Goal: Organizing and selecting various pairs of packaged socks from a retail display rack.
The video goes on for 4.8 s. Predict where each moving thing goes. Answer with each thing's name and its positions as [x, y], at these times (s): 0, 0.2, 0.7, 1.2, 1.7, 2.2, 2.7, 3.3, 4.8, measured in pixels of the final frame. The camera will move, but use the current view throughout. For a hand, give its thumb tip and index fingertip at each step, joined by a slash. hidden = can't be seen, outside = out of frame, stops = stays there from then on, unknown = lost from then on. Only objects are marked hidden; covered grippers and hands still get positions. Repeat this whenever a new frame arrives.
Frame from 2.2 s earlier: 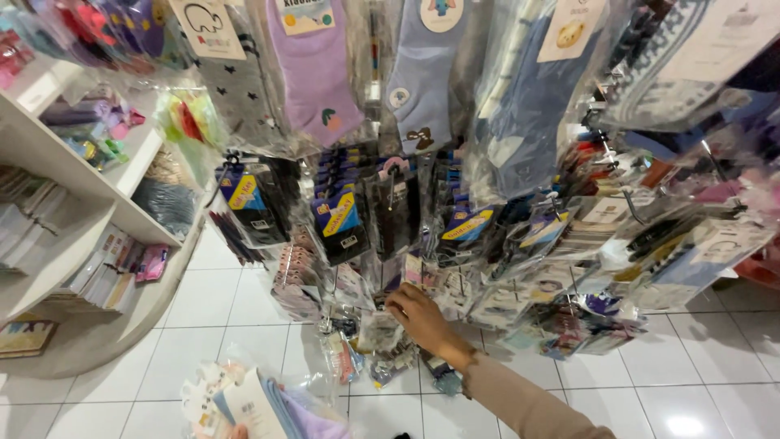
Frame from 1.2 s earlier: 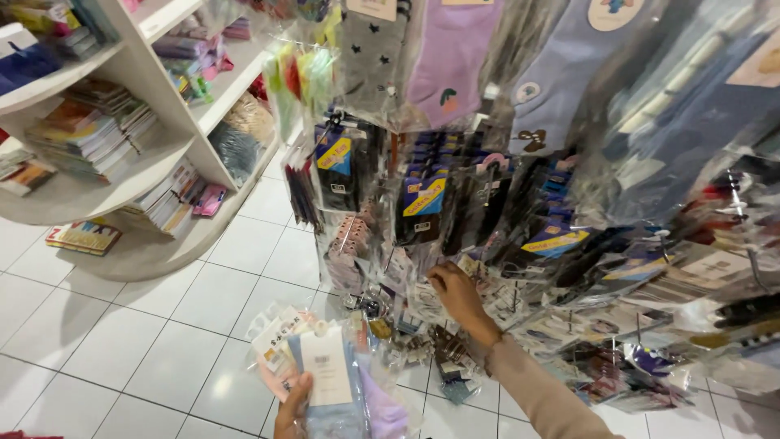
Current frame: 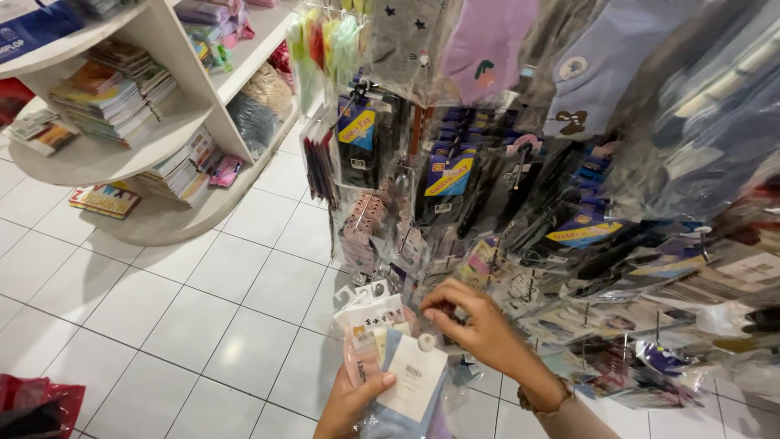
lilac sock pack with cream label: [436, 421] [439, 407] [445, 376] [450, 374] [403, 332] [417, 310] [401, 292] [422, 296] hidden
pink sock pack with white label: hidden hidden hidden hidden hidden [313, 397] [329, 392] [331, 396] [395, 340]
pale blue sock pack with orange band: hidden hidden hidden hidden hidden [305, 367] [319, 359] [323, 360] hidden
pink sock pack with black lettering: [364, 354] [375, 354] [379, 354] [368, 341] [269, 358] [229, 382] [248, 368] [247, 367] [360, 367]
blue sock pack with white label: [405, 396] [416, 398] [418, 398] [398, 391] [314, 379] [277, 389] [293, 382] [293, 383] [395, 407]
left hand: [389, 375]/[391, 346] [400, 381]/[399, 344] [402, 382]/[374, 321] [385, 365]/[387, 346] [297, 381]/[315, 367] [256, 404]/[268, 385] [271, 370]/[281, 354] [270, 372]/[280, 353] [381, 390]/[365, 337]
right hand: [428, 316]/[424, 310] [415, 324]/[419, 310] [437, 306]/[435, 297] [467, 298]/[450, 285] [464, 281]/[463, 278] [436, 283]/[434, 278] [438, 255]/[433, 256] [448, 256]/[444, 255] [385, 310]/[382, 299]

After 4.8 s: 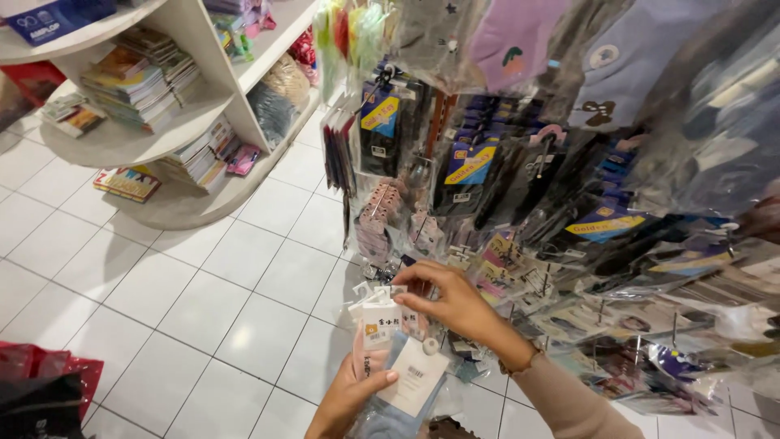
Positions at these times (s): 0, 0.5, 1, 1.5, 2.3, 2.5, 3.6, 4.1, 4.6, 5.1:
pink sock pack with white label: [408, 327] [421, 327] [426, 339] [427, 321] [444, 274] [447, 275] hidden hidden hidden hidden
pale blue sock pack with orange band: hidden hidden hidden hidden [323, 344] [328, 343] [378, 331] [412, 341] [425, 340] [426, 337]
pink sock pack with black lettering: [372, 351] [376, 340] [323, 343] [282, 340] [252, 353] [268, 348] [384, 355] [332, 347] [325, 349] [321, 349]
blue sock pack with white label: [405, 393] [403, 384] [361, 379] [330, 368] [304, 372] [319, 374] [408, 401] [368, 386] [360, 387] [357, 386]
left hand: [392, 375]/[378, 323] [391, 369]/[377, 319] [347, 358]/[356, 342] [308, 352]/[316, 340] [279, 360]/[286, 343] [294, 361]/[302, 341] [402, 381]/[389, 330] [352, 368]/[361, 353] [344, 364]/[356, 354] [340, 365]/[354, 354]
right hand: [400, 296]/[398, 286] [419, 284]/[417, 283] [460, 269]/[455, 269] [480, 259]/[476, 259] [462, 255]/[461, 251] [463, 254]/[461, 249] [379, 290]/[376, 278] [427, 281]/[424, 283] [456, 280]/[453, 284] [456, 277]/[452, 279]

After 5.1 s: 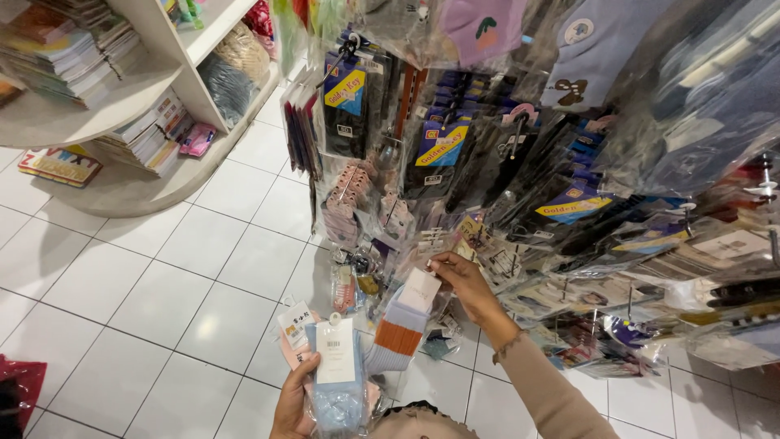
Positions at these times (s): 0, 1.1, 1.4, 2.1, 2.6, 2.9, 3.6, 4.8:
pale blue sock pack with orange band: [403, 324] [518, 318] [505, 316] [423, 261] [422, 258] [415, 263] hidden hidden
pink sock pack with black lettering: [296, 341] [291, 325] [292, 327] [295, 329] [309, 337] [333, 333] [388, 315] [416, 273]
blue sock pack with white label: [335, 377] [323, 358] [324, 360] [331, 367] [350, 373] [364, 380] [364, 377] [338, 346]
left hand: [317, 357]/[330, 344] [311, 344]/[322, 326] [311, 348]/[320, 329] [311, 349]/[318, 329] [329, 354]/[337, 334] [350, 355]/[355, 337] [355, 357]/[358, 339] [324, 342]/[321, 320]
right hand: [434, 264]/[429, 266] [503, 231]/[502, 227] [501, 234]/[494, 235] [433, 242]/[431, 238] [432, 243]/[432, 237] [419, 256]/[415, 247] [411, 272]/[410, 269] [433, 251]/[432, 246]

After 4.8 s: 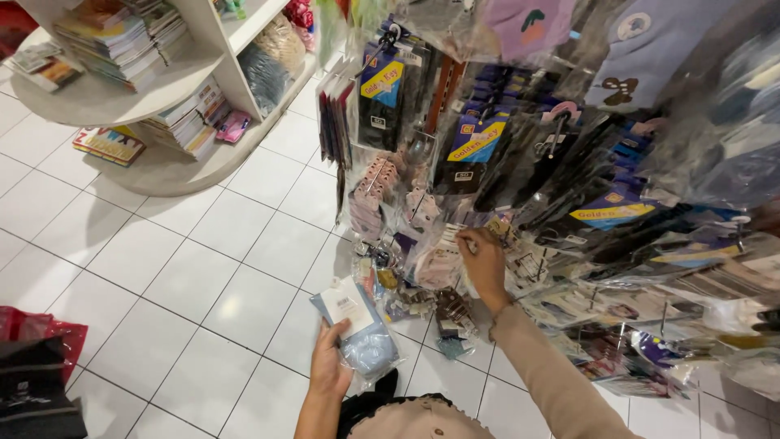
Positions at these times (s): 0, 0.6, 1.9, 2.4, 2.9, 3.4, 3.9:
pink sock pack with black lettering: [439, 261] [473, 241] [473, 241] [473, 241] [473, 241] [473, 241] hidden
blue sock pack with white label: [357, 327] [386, 338] outside outside outside outside hidden
left hand: [345, 321]/[342, 299] [383, 333]/[380, 308] unknown
right hand: [458, 242]/[457, 236] [403, 295]/[398, 284] outside outside outside outside outside

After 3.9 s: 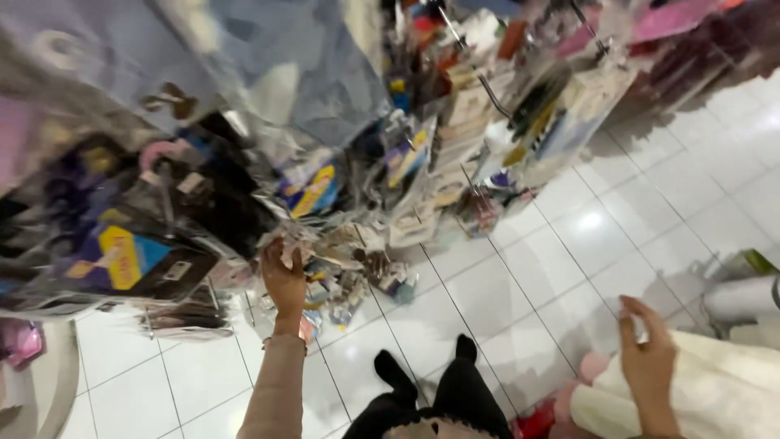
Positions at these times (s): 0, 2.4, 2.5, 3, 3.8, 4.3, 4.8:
bundle of assorted sock packs: [341, 299] [341, 299] [341, 299] [337, 292] [428, 347] [415, 392] [371, 427]
small lavender sock pack: hidden [329, 252] [329, 252] [317, 235] [419, 337] [430, 354] [392, 359]
left hand: [297, 254]/[285, 247] [491, 305]/[476, 318] [481, 304]/[469, 317] [381, 273]/[375, 282] [441, 331]/[436, 334] [470, 371]/[455, 370] unknown
right hand: [620, 314]/[621, 299] [403, 269]/[403, 269] [384, 254]/[381, 252] [323, 235]/[307, 223] [417, 343]/[409, 333] [420, 378]/[385, 355] [414, 369]/[391, 351]

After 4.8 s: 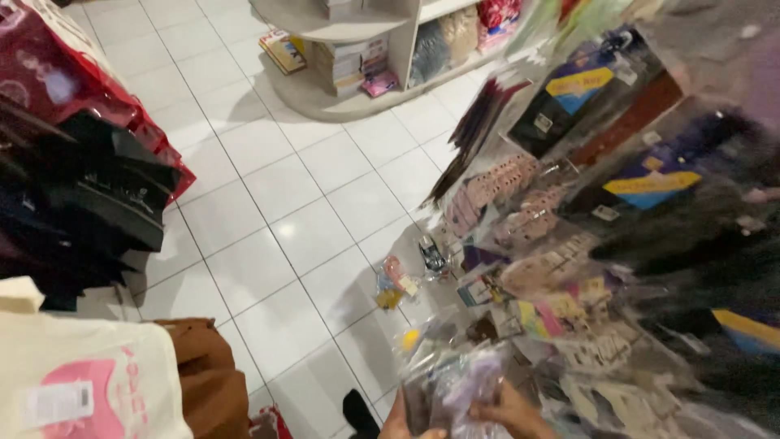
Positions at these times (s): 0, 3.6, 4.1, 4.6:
bundle of assorted sock packs: [448, 380] hidden hidden [449, 360]
small lavender sock pack: [470, 388] outside outside outside
right hand: [475, 416]/[473, 384] outside outside outside

